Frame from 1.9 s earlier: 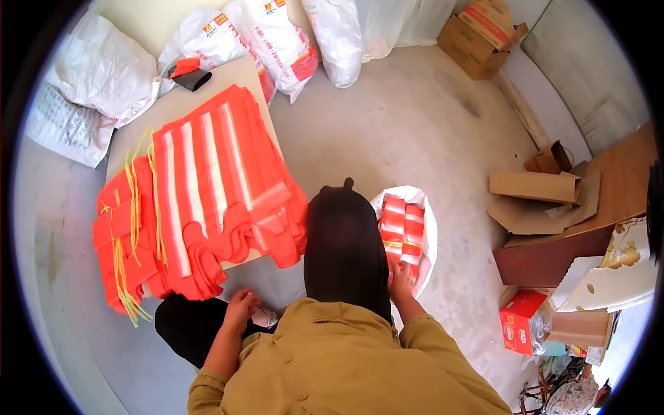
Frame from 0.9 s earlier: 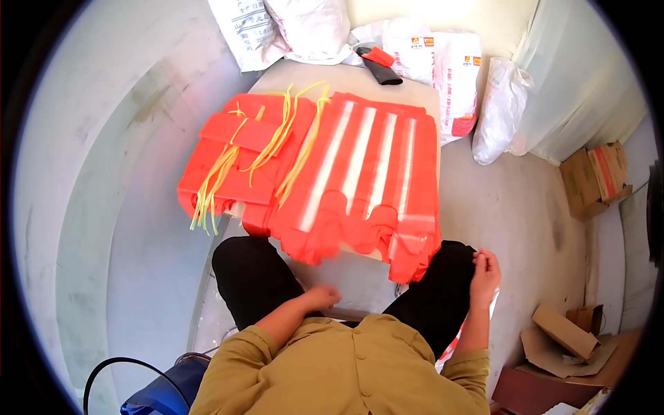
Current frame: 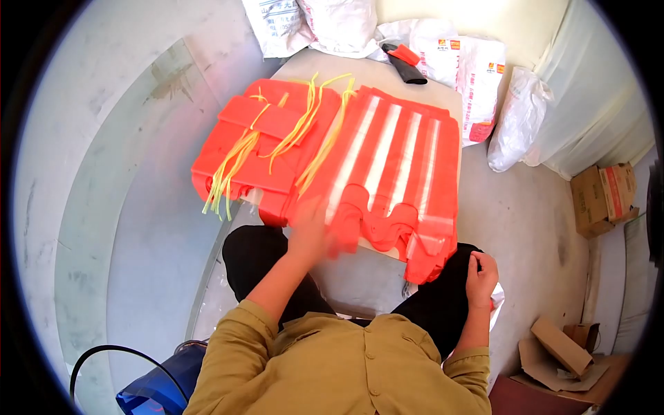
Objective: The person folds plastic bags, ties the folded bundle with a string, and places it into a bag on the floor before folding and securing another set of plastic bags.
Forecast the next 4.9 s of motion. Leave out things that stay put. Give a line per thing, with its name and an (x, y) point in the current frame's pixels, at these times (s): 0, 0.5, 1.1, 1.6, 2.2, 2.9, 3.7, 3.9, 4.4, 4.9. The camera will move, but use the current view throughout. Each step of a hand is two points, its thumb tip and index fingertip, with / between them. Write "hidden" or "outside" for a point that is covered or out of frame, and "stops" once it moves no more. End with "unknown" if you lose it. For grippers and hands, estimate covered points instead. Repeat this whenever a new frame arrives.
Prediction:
red and white striped plastic bags: (386, 164) (385, 161) (386, 160) (384, 160) (385, 157) (380, 179) stops
left hand: (333, 226)/(327, 207) (322, 214)/(322, 203) (312, 197)/(309, 199) (314, 200)/(309, 206) (320, 184)/(316, 189) (355, 219)/(349, 215) (373, 200)/(385, 187) (356, 224)/(369, 206) (361, 231)/(385, 220) (359, 230)/(384, 221)
right hand: (474, 256)/(475, 254) (473, 257)/(473, 255) (469, 257)/(470, 254) (393, 211)/(390, 202) (400, 184)/(396, 185) (381, 246)/(378, 238) (380, 246)/(376, 239) (378, 242)/(376, 236) (417, 235)/(419, 226) (440, 253)/(444, 237)

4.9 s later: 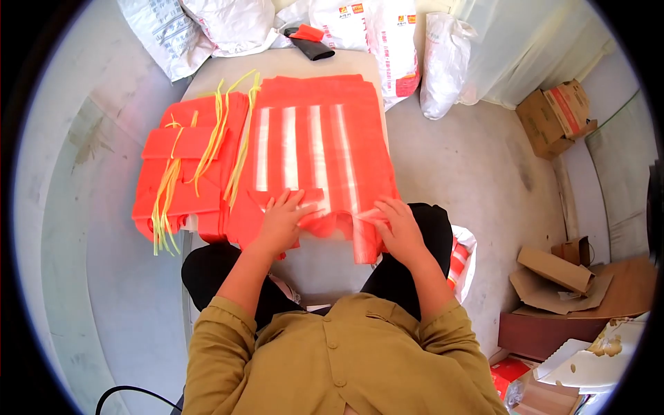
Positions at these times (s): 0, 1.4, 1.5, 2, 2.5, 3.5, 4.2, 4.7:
red and white striped plastic bags: (304, 168) (306, 163) (305, 162) (307, 165) (303, 159) (304, 148) stops
left hand: (292, 223)/(314, 207) (304, 206)/(306, 190) (304, 206)/(306, 189) (294, 223)/(317, 206) (298, 227)/(317, 208) (303, 222)/(322, 206) (310, 211)/(315, 202) (313, 192)/(308, 188)
right hand: (378, 222)/(378, 204) (366, 187)/(369, 170) (367, 185)/(369, 170) (368, 233)/(375, 206) (342, 202)/(339, 196) (323, 185)/(314, 181) (322, 192)/(313, 182) (332, 190)/(324, 179)

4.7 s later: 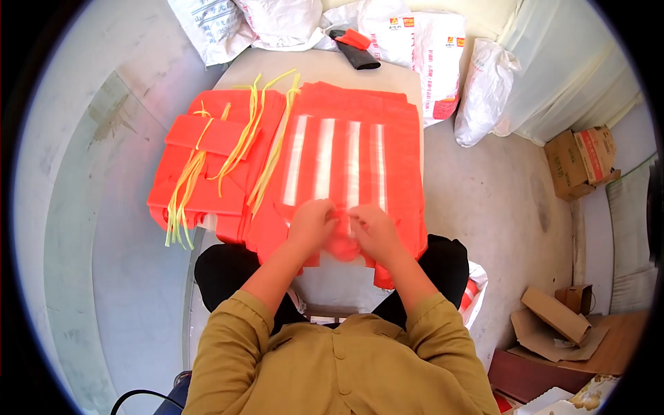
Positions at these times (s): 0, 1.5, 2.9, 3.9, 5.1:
red and white striped plastic bags: (336, 172) (333, 182) (334, 184) (343, 194) (340, 200)
left hand: (335, 219)/(330, 215) (287, 216)/(281, 215) (279, 229)/(283, 212) (292, 189)/(286, 181) (303, 224)/(310, 203)
right hand: (354, 223)/(348, 210) (358, 207)/(356, 206) (391, 232)/(390, 219) (396, 203)/(401, 200) (380, 230)/(381, 213)

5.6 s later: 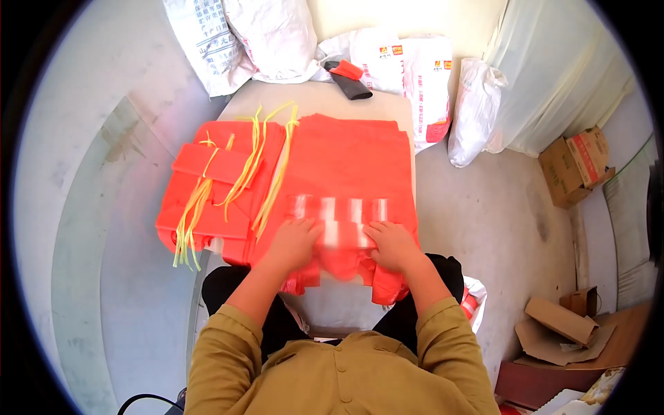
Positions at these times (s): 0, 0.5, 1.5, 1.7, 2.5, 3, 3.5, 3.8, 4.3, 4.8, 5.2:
red and white striped plastic bags: (340, 222) (342, 231) (357, 226) (347, 245) (344, 248) (346, 245) (343, 247) (342, 248) (349, 244) stops
left hand: (308, 246)/(320, 227) (309, 226)/(316, 208) (328, 264)/(336, 252) (333, 275)/(337, 260) (331, 283)/(325, 260) (330, 284)/(320, 260) (330, 288)/(325, 270) (329, 289)/(331, 285) (350, 300)/(346, 294) (264, 235)/(254, 221) (269, 231)/(260, 219)
right hand: (375, 251)/(368, 230) (374, 223)/(373, 209) (399, 195)/(394, 182) (370, 238)/(372, 221) (342, 262)/(343, 243) (331, 265)/(330, 237) (343, 223)/(347, 199) (350, 231)/(360, 209) (337, 288)/(362, 259) (342, 289)/(368, 261) (346, 279)/(363, 255)

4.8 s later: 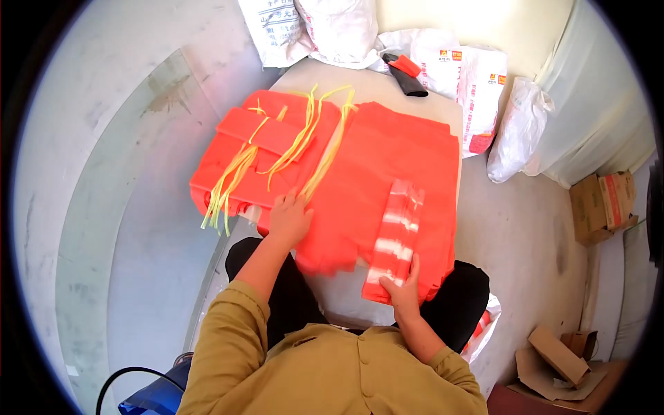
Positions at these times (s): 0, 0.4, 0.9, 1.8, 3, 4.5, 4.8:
yellow string: hidden (327, 164) (355, 182) (379, 203) (423, 231) (409, 206) (399, 202)
left hand: (309, 210)/(301, 195) (317, 206)/(308, 192) (383, 265)/(390, 266) (379, 272)/(379, 262) (373, 220)/(377, 219) (410, 211)/(415, 212) (406, 216)/(405, 213)
right hand: (382, 279)/(411, 255) (392, 268)/(408, 248) (387, 263)/(388, 250) (453, 251)/(452, 245) (446, 250)/(446, 252) (417, 224)/(415, 217) (420, 221)/(416, 212)

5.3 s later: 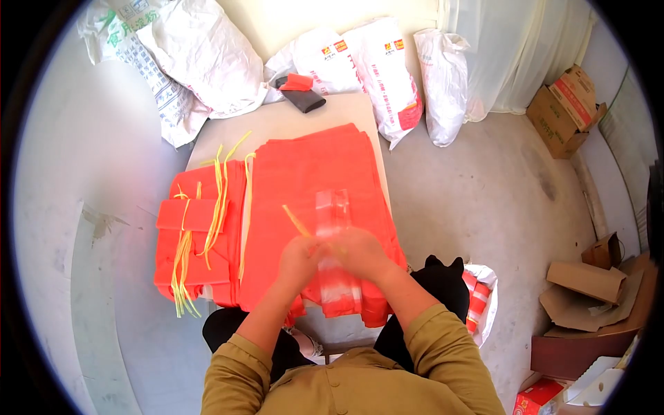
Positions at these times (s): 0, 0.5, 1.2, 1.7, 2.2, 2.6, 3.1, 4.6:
red and white striped plastic bags: (336, 261) (336, 261) (336, 261) (338, 262) (341, 265) (341, 265) (341, 265) (316, 270)
yellow string: (316, 241) (327, 246) (319, 248) (337, 234) (328, 235) (334, 230) (331, 240) (312, 261)
left hand: (323, 245)/(324, 242) (306, 252)/(303, 251) (312, 250)/(312, 250) (328, 254)/(322, 226) (329, 245)/(329, 245) (334, 250)/(332, 250) (330, 249)/(331, 250) (318, 286)/(331, 279)
right hand: (332, 249)/(334, 246) (352, 242)/(355, 240) (335, 246)/(341, 248) (335, 245)/(335, 242) (337, 245)/(337, 243) (339, 246)/(332, 240) (337, 251)/(334, 236) (343, 255)/(341, 237)

